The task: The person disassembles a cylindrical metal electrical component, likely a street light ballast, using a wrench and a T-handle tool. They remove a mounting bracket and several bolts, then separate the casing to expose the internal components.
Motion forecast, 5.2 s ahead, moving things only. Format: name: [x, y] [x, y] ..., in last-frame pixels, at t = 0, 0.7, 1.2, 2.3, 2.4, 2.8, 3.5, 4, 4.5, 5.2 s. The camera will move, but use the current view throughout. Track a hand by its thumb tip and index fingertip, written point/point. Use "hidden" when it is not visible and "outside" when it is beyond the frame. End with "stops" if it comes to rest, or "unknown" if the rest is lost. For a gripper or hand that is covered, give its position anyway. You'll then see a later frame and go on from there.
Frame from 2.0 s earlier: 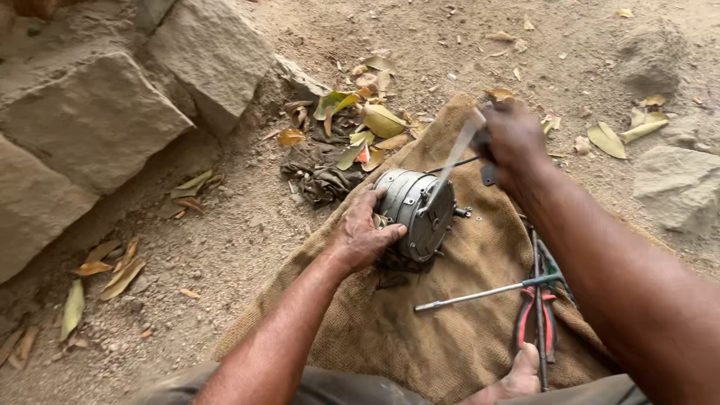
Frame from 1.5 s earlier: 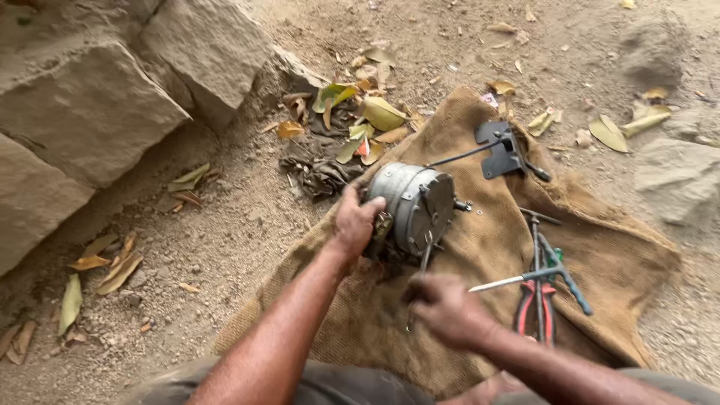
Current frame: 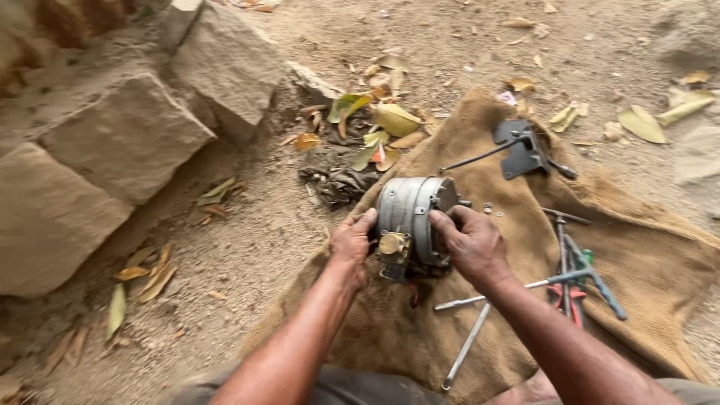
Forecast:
left hand: [375, 211]/[380, 211] [376, 212]/[379, 209] [374, 205]/[376, 216] [379, 212]/[379, 209] [379, 210]/[377, 211] [379, 209]/[376, 214] [376, 210]/[378, 209] [372, 207]/[380, 210] [367, 200]/[376, 210] [291, 185]/[305, 187]
right hand: [436, 217]/[443, 235] [439, 215]/[444, 221] [435, 220]/[440, 219] [446, 213]/[449, 223] [443, 215]/[448, 227] [443, 217]/[448, 229] [452, 208]/[458, 203] [438, 193]/[444, 192] stops

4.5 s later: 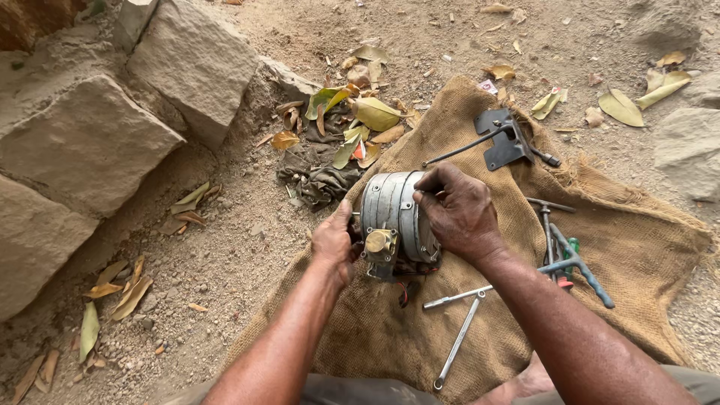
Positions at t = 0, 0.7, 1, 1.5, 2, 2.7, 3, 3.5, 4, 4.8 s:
long silver bolt: [356, 214] [370, 213] [379, 213] [388, 205] [397, 207] [397, 210] [398, 209] [397, 212] stops
left hand: [346, 199]/[357, 208] [264, 188]/[280, 190] [336, 192]/[353, 205] [354, 190]/[367, 194] [358, 193]/[369, 196] [362, 194]/[373, 194] stops
right hand: [419, 190]/[424, 189] [418, 190]/[424, 189] [425, 206]/[427, 202] [433, 206]/[428, 194] [429, 210]/[426, 197] [431, 212]/[428, 198] [434, 209]/[429, 199] [435, 204]/[431, 217] [428, 202]/[434, 215] [425, 213]/[432, 222]

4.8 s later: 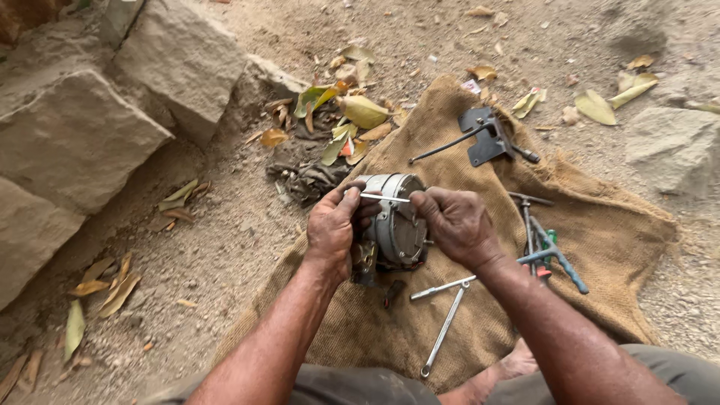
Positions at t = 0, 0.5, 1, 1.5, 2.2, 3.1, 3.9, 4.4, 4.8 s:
cylindrical metal housing: [391, 222] [391, 222] [386, 219] [383, 220] [385, 220] [389, 220] [379, 211] [384, 222] [385, 221]
silver ring wrench: [446, 328] [446, 328] [446, 328] [432, 335] [431, 134] [409, 138] [364, 260] [425, 166] [418, 179]
long silver bolt: [384, 198] [380, 201] [464, 189] [445, 214] stops
left hand: [353, 189]/[364, 183] [353, 190]/[363, 184] [324, 191]/[329, 186] [341, 200]/[350, 190] [363, 191]/[341, 188] [407, 233]/[332, 189] [399, 227]/[325, 190] [405, 234]/[327, 193] [407, 232]/[330, 190]
right hand: [411, 203]/[418, 213] [402, 212]/[418, 210] [478, 194]/[496, 192] [447, 315]/[453, 319] [426, 132]/[419, 140] [406, 140]/[402, 149] [383, 270]/[372, 260] [439, 132]/[429, 146] [431, 157]/[425, 161]

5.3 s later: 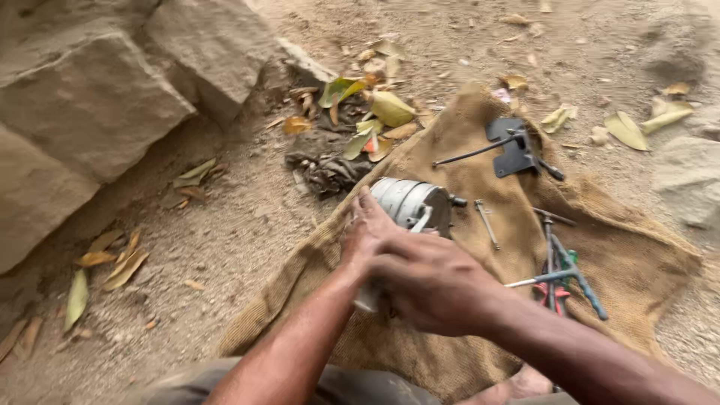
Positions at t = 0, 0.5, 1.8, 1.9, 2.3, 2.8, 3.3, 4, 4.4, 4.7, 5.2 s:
cylindrical metal housing: [411, 214] [414, 223] [405, 227] [405, 227] [406, 226] [407, 226] [395, 226] [405, 228] stops
silver ring wrench: [409, 236] [461, 297] [454, 259] [452, 260] [428, 267] [454, 176] [423, 190] [445, 206] stops
left hand: [434, 237]/[358, 187] [440, 237]/[360, 181] [365, 191]/[376, 196] [364, 189]/[379, 195] [365, 190]/[377, 196] [369, 189]/[380, 194] [367, 182]/[381, 185] [366, 188]/[384, 189] [366, 184]/[381, 192] [367, 185]/[381, 184] [365, 186]/[381, 192]
right hand: [394, 287]/[376, 279] [460, 244]/[457, 233] [449, 226]/[443, 227] [448, 227]/[442, 231] [438, 232]/[429, 245] [456, 184]/[480, 151] [394, 176]/[397, 128] [427, 202]/[431, 217] [425, 207]/[427, 210] [427, 206]/[429, 209] [427, 200]/[430, 214]

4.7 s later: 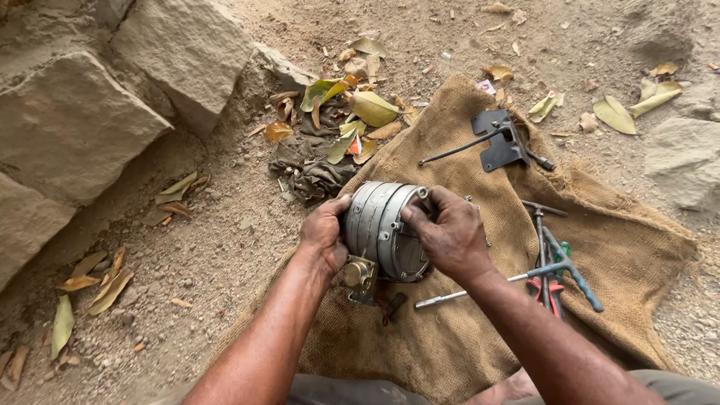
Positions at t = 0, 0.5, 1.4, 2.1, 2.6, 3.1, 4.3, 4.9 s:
left hand: [348, 191]/[362, 189] [345, 192]/[363, 196] [341, 194]/[358, 202] [347, 193]/[361, 188] [343, 193]/[356, 198] [345, 193]/[355, 198] [344, 194]/[354, 201] [335, 189]/[355, 195]

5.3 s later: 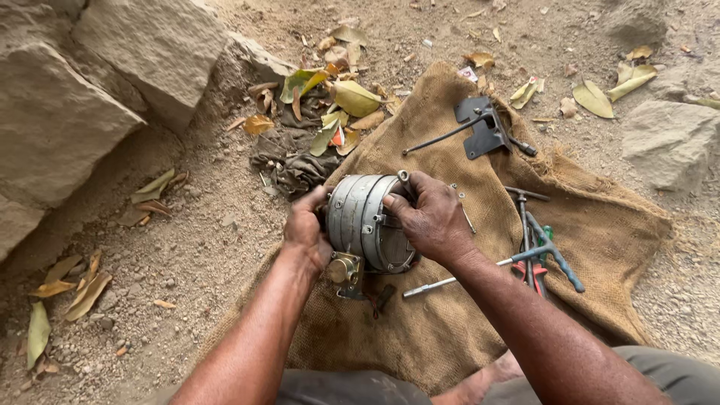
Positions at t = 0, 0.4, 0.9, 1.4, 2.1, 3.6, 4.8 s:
cylindrical metal housing: [369, 223] [371, 224] [374, 221] [372, 224] [363, 222] [387, 232] [387, 232]
silver ring wrench: [408, 190] [411, 189] [427, 193] [423, 190] [425, 221] [438, 197] [513, 202]
long silver bolt: hidden hidden hidden hidden [327, 197] [358, 198] [346, 177]
left hand: [321, 180]/[336, 187] [326, 181]/[343, 185] [328, 187]/[339, 189] [329, 186]/[341, 189] [314, 185]/[331, 191] [324, 159]/[344, 169] [307, 135]/[325, 141]
right hand: [387, 198]/[396, 199] [388, 197]/[399, 199] [406, 186]/[405, 197] [398, 193]/[405, 204] [362, 233]/[373, 192] [405, 203]/[411, 207] [481, 165]/[483, 167]

